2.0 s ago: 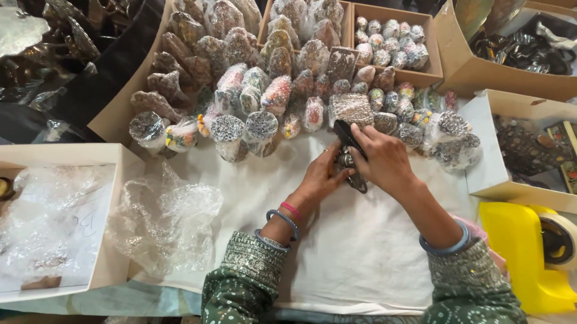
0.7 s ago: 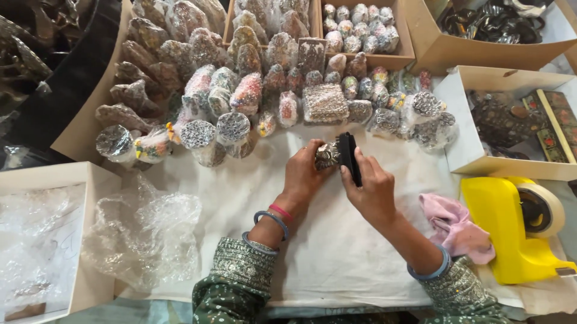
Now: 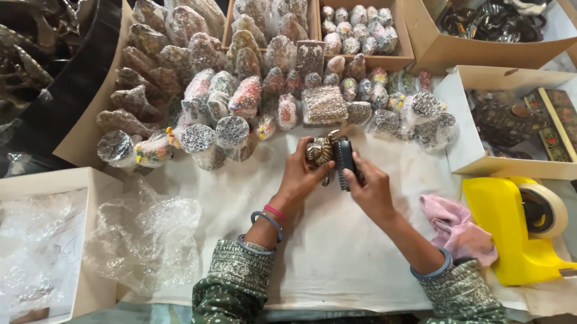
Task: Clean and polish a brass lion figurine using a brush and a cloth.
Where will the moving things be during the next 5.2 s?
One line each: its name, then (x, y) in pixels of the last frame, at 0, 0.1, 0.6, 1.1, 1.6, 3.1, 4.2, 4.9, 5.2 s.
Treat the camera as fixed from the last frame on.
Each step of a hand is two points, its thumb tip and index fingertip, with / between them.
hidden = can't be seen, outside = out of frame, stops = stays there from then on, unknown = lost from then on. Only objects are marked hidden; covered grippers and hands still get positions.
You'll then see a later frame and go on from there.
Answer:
brass lion figurine: (321, 153) (323, 153) (337, 157) (336, 162) (335, 160) (329, 155) (335, 158) (336, 155) (342, 152)
black scrub brush: (344, 162) (353, 157) (362, 151) (357, 160) (356, 155) (349, 162) (360, 160) (337, 185) (338, 169)
left hand: (333, 163)/(317, 141) (335, 165)/(319, 142) (339, 177)/(334, 140) (339, 176)/(333, 147) (340, 177)/(332, 148) (331, 174)/(326, 132) (334, 177)/(326, 129) stops
right hand: (346, 170)/(354, 154) (352, 162)/(361, 148) (360, 163)/(373, 143) (353, 173)/(365, 151) (354, 165)/(365, 142) (349, 174)/(358, 153) (359, 170)/(371, 150) (342, 197)/(340, 179) (349, 184)/(344, 168)

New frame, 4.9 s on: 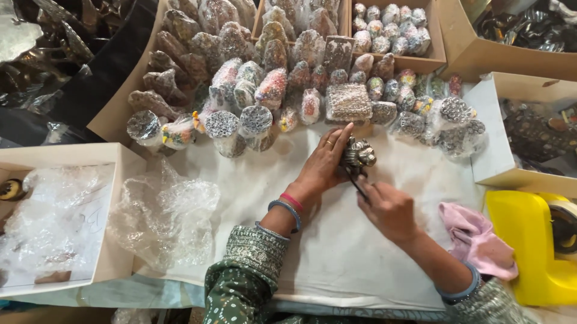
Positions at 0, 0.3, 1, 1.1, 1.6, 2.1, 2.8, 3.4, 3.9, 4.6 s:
black scrub brush: (356, 183) (359, 167) (397, 170) (404, 153) (382, 153) (373, 173) (395, 163) (372, 169) (374, 154) (352, 153)
left hand: (349, 177)/(348, 123) (350, 177)/(351, 123) (348, 168)/(347, 131) (349, 166)/(347, 140) (348, 166)/(344, 144) (347, 167)/(343, 145) (347, 168)/(342, 137) stops
right hand: (359, 195)/(360, 177) (369, 183)/(365, 166) (393, 177)/(408, 168) (402, 163)/(411, 147) (387, 154)/(380, 148) (371, 167)/(378, 155) (392, 173)/(400, 154) (380, 178)/(383, 163) (376, 166)/(383, 145) (359, 171)/(357, 148)

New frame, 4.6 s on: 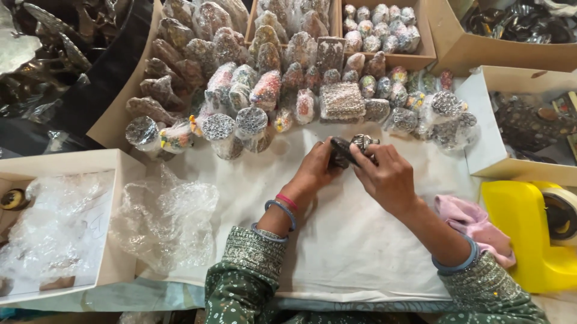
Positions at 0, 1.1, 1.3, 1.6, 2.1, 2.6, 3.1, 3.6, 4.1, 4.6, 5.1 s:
black scrub brush: (347, 151) (374, 156) (370, 161) (371, 162) (371, 167) (383, 163) (374, 147) (365, 128) (353, 152) (356, 159) (335, 163)
left hand: (343, 169)/(335, 139) (347, 161)/(341, 145) (346, 162)/(342, 145) (344, 162)/(341, 146) (344, 160)/(339, 144) (344, 162)/(340, 139) (347, 164)/(346, 147) stops
right hand: (355, 169)/(351, 147) (379, 157)/(372, 155) (374, 151)/(368, 149) (372, 160)/(369, 156) (370, 162)/(376, 153) (382, 176)/(393, 153) (367, 159)/(384, 137) (367, 136)/(374, 118) (361, 158)/(351, 130) (374, 161)/(359, 152) (356, 167)/(342, 157)

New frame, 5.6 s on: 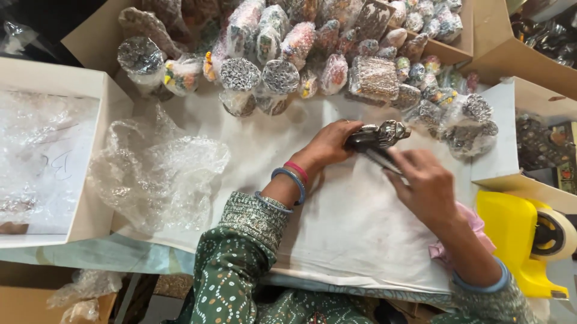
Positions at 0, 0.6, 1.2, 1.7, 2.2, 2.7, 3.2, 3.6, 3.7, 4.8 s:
brass lion figurine: (380, 134) (382, 130) (382, 132) (376, 134) (374, 138) (377, 136) (379, 136) (379, 134) (381, 136) (381, 151)
black scrub brush: (380, 160) (381, 139) (378, 160) (407, 125) (406, 135) (407, 145) (399, 156) (400, 147) (401, 141) (400, 148)
left hand: (352, 148)/(365, 129) (368, 149)/(362, 133) (369, 149)/(366, 133) (369, 151)/(370, 134) (367, 153)/(371, 134) (370, 152)/(371, 133) (367, 153)/(367, 138) (368, 152)/(370, 135) (368, 154)/(368, 137) (365, 161)/(376, 142)
right hand: (386, 172)/(391, 149) (377, 153)/(388, 125) (377, 180)/(388, 157) (399, 135)/(416, 112) (399, 147)/(415, 124) (401, 155)/(422, 140) (390, 168)/(406, 158) (405, 148)/(394, 146) (411, 140)/(399, 142) (403, 152)/(400, 140)

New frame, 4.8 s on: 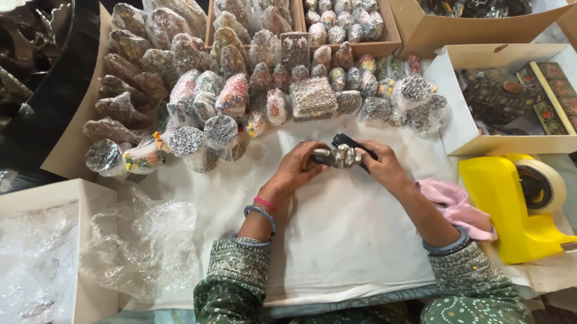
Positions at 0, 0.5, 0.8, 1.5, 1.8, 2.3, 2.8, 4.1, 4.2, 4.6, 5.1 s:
brass lion figurine: (337, 157) (334, 161) (335, 156) (331, 157) (317, 150) (320, 151) (319, 149) (307, 166) (310, 164) (313, 146) (315, 148)
black scrub brush: (353, 148) (346, 155) (353, 145) (346, 154) (344, 157) (345, 158) (364, 144) (331, 159) (331, 159) (357, 150) (342, 159)
left hand: (327, 171)/(328, 151) (322, 153)/(323, 143) (342, 173)/(323, 139) (341, 171)/(322, 139) (318, 154)/(312, 133) (324, 159)/(315, 136) (323, 156)/(310, 128) (294, 136)/(321, 146) (297, 135)/(319, 150) (302, 138)/(299, 135) (325, 153)/(305, 139)
right hand: (357, 150)/(352, 141) (349, 157)/(343, 153) (353, 153)/(354, 133) (351, 156)/(346, 148) (347, 160)/(351, 147) (347, 161)/(351, 146) (367, 147)/(370, 131) (334, 170)/(338, 149) (332, 171)/(338, 151) (356, 156)/(367, 137) (341, 168)/(347, 149)

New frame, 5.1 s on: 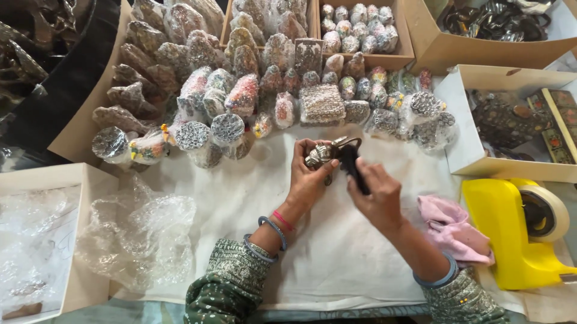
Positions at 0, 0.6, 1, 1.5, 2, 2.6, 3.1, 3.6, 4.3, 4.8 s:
brass lion figurine: (326, 155) (320, 152) (332, 157) (328, 157) (325, 152) (329, 151) (357, 156) (341, 164) (328, 171) (326, 168)
black scrub brush: (352, 168) (354, 166) (365, 148) (360, 159) (348, 166) (346, 169) (387, 153) (366, 153) (337, 172) (343, 174)
left hand: (336, 161)/(317, 144) (311, 144)/(305, 131) (309, 143)/(324, 144) (304, 141)/(322, 147) (312, 145)/(313, 140) (310, 146)/(315, 135) (351, 168)/(345, 133) (315, 142)/(337, 146) (312, 140)/(334, 155) (310, 140)/(331, 153)
right hand: (351, 177)/(359, 159) (352, 174)/(360, 154) (366, 163)/(372, 143) (359, 167)/(366, 149) (348, 177)/(356, 157) (346, 179)/(354, 158) (379, 166)/(401, 141) (370, 168)/(375, 145) (355, 184)/(347, 163) (357, 187)/(353, 165)

